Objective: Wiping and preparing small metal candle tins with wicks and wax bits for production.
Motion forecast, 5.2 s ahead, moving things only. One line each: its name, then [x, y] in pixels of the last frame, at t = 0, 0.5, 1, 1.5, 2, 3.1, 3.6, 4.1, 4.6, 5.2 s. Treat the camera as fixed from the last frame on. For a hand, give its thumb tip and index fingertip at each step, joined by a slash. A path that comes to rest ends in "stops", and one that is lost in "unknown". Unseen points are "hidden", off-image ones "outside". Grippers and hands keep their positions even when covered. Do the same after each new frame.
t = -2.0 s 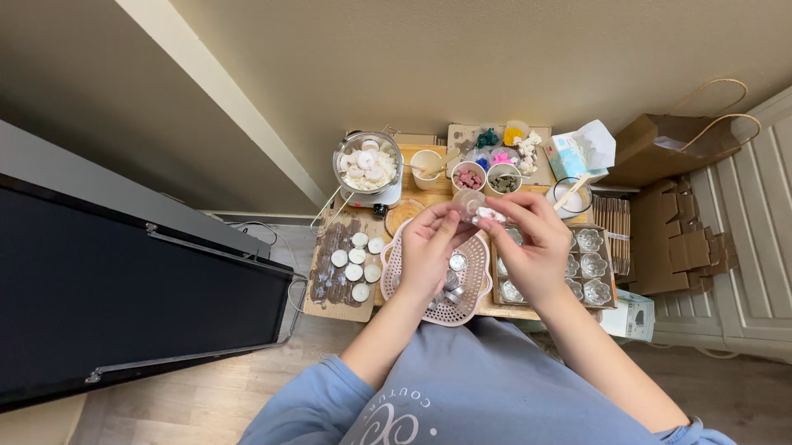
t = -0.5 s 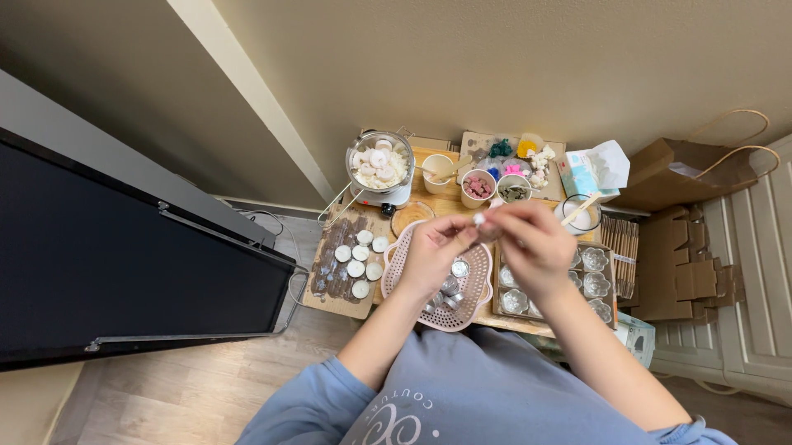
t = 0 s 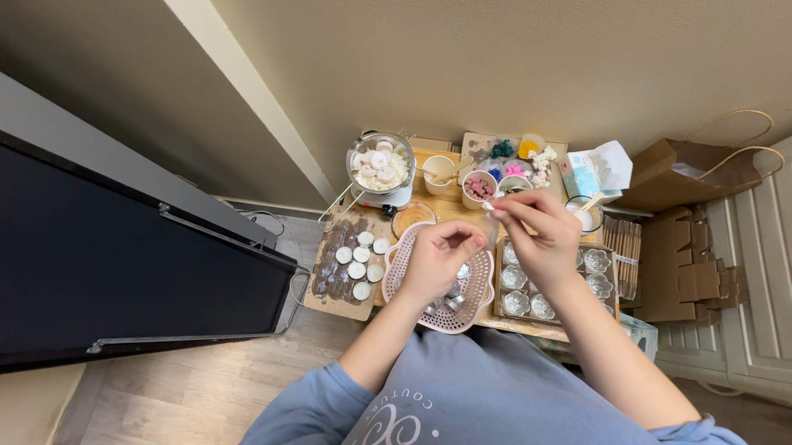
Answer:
crumpled white tissue: [490, 205] [480, 216] [491, 214] [493, 209] [493, 219] [478, 243] [492, 239] [516, 240] stops
small metal candle tin: [486, 227] [484, 233] [481, 229] [477, 221] [468, 221] [474, 218] [461, 232] hidden hidden [429, 256]
left hand: [480, 241]/[484, 238] [475, 239]/[479, 231] [467, 228]/[471, 227] [461, 228]/[467, 225] [452, 219]/[456, 220] [465, 241]/[467, 235] [448, 251]/[460, 241] [425, 254]/[426, 257] [419, 261]/[422, 253] [420, 277]/[421, 272]
right hand: [498, 210]/[498, 201] [490, 226]/[487, 219] [493, 232]/[491, 220] [498, 219]/[499, 207] [489, 231]/[491, 213] [489, 235]/[477, 232] [503, 241]/[490, 236] [530, 239]/[520, 239] stops

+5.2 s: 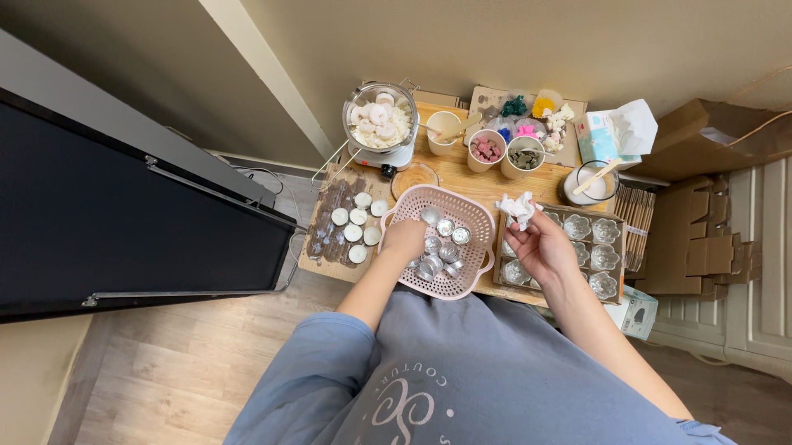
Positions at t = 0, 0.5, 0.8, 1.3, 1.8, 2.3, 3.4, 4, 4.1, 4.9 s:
crumpled white tissue: [517, 208] [518, 210] [513, 214] [497, 221] [501, 221] [508, 204] [500, 192] [458, 208] [455, 203] [453, 225]
small metal candle tin: [448, 251] [448, 251] [448, 251] [450, 252] [448, 254] [461, 211] [443, 197] [467, 214] stops
left hand: [417, 240]/[419, 236] [435, 253]/[423, 243] [431, 258]/[425, 244] [453, 262]/[445, 248] [455, 265]/[453, 262] [464, 225]/[456, 199] [469, 214]/[466, 171] [464, 220]/[468, 192] [461, 216]/[465, 188] [469, 237]/[468, 210]
right hand: [534, 204]/[525, 207] [534, 206]/[525, 206] [529, 210]/[519, 209] [512, 220]/[504, 215] [516, 221]/[507, 215] [526, 201]/[510, 197] [506, 206]/[504, 177] [459, 221]/[466, 201] [457, 211]/[463, 195] [474, 238]/[457, 218]

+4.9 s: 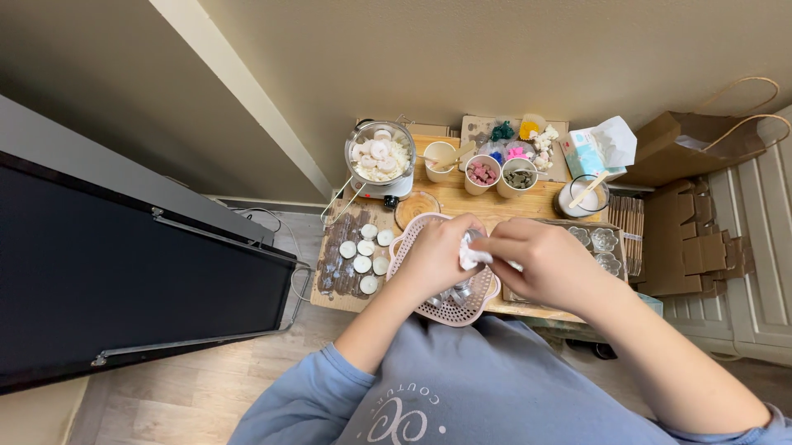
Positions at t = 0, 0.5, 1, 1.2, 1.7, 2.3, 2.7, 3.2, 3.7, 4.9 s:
crumpled white tissue: [471, 253] [477, 252] [474, 221] [467, 222] [482, 237] [482, 250] [480, 231] [475, 239] [466, 226] [500, 220]
left hand: [484, 262]/[480, 237] [480, 267]/[480, 245] [476, 246]/[471, 222] [472, 242]/[466, 221] [485, 267]/[492, 245] [493, 275]/[488, 256] [486, 257]/[482, 235] [484, 263]/[477, 237] [479, 247]/[471, 231] [510, 250]/[500, 223]
right hand: [492, 263]/[475, 246] [499, 278]/[476, 264] [473, 276]/[463, 222] [472, 282]/[454, 221] [529, 269]/[482, 232] [526, 274]/[477, 257] [509, 281]/[476, 233] [516, 265]/[477, 248] [493, 275]/[458, 233] [500, 241]/[508, 236]

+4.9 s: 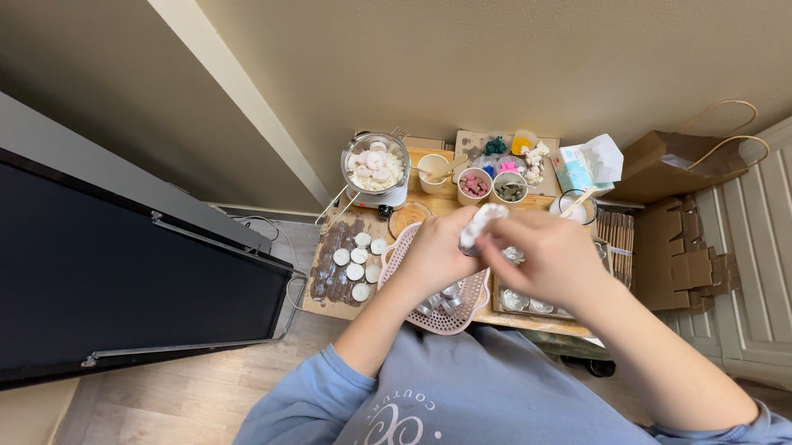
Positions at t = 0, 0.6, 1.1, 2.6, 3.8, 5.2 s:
crumpled white tissue: [483, 224] [538, 216] [481, 229] [490, 248] [497, 221] [492, 199]
small metal candle tin: [471, 244] [483, 231] [471, 235] [478, 233] [496, 224] [489, 232]
left hand: [494, 254]/[486, 229] [501, 259]/[502, 212] [488, 258]/[488, 214] [485, 244]/[479, 223] [496, 254]/[490, 192] [479, 222]/[480, 208]
right hand: [482, 243]/[490, 239] [568, 214]/[545, 212] [490, 251]/[487, 229] [493, 234]/[488, 246] [504, 229]/[495, 218] [481, 232]/[482, 229]

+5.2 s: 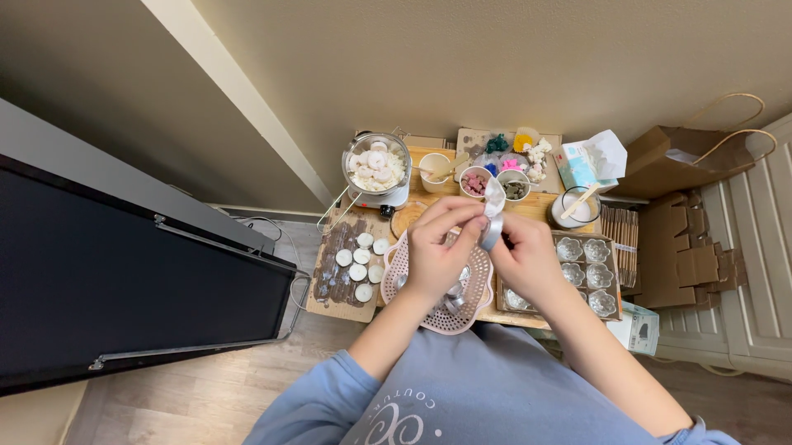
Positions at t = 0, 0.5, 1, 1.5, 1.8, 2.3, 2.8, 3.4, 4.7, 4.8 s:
crumpled white tissue: [494, 198] [496, 216] [482, 216] [462, 215] [457, 214] [383, 222] [372, 240] [426, 244] [504, 260] [506, 261]
small metal candle tin: [491, 231] [489, 232] [487, 234] [479, 230] [484, 230] [451, 253] [430, 251] stops
left hand: [481, 220]/[482, 207] [485, 238]/[490, 226] [481, 241]/[478, 219] [468, 221]/[464, 207] [461, 221]/[457, 208] [367, 218]/[373, 217] [358, 236]/[364, 236] [414, 248]/[411, 241] [451, 296]/[451, 295] [454, 299]/[450, 297]
right hand: [483, 230]/[484, 227] [489, 236]/[499, 232] [485, 239]/[491, 231] [491, 231]/[496, 240] [498, 226]/[497, 233] [456, 248]/[464, 252] [436, 245]/[449, 251] [427, 246]/[424, 248] [511, 252]/[502, 255] [511, 252]/[501, 256]

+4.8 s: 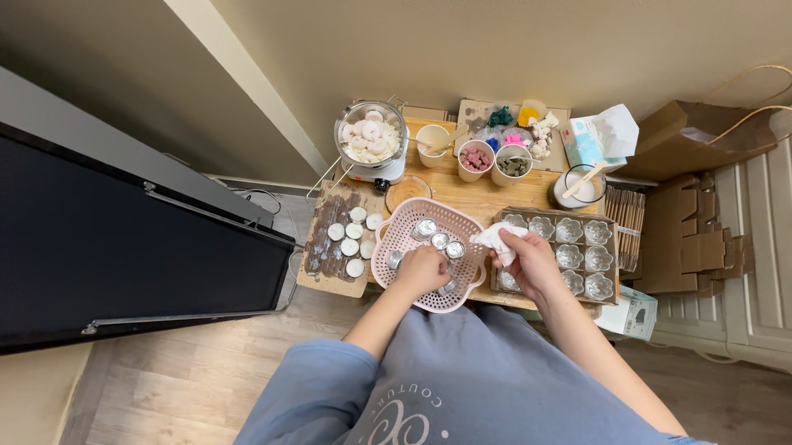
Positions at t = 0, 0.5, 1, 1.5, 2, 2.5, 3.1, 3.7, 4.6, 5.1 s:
crumpled white tissue: [499, 240] [503, 223] [514, 207] [475, 217] [466, 228] [460, 237] [445, 230] [466, 232] [449, 212] [459, 232]
small metal candle tin: [445, 266] [464, 221] [460, 207] [455, 204] [453, 211] [458, 222] [444, 216] [454, 212] [437, 204] [447, 211]
left hand: [445, 277]/[440, 275] [461, 240]/[453, 229] [465, 230]/[464, 182] [475, 227]/[464, 186] [465, 222]/[461, 187] [455, 238]/[462, 221] [455, 229]/[450, 216] [469, 222]/[461, 209] [447, 214]/[447, 200] [456, 225]/[456, 210]
right hand: [505, 231]/[494, 235] [512, 217]/[507, 216] [507, 215]/[506, 202] [478, 232]/[465, 199] [475, 233]/[454, 225] [500, 254]/[451, 233] [480, 257]/[433, 225] [491, 247]/[447, 219] [469, 242]/[433, 214] [477, 247]/[438, 210]

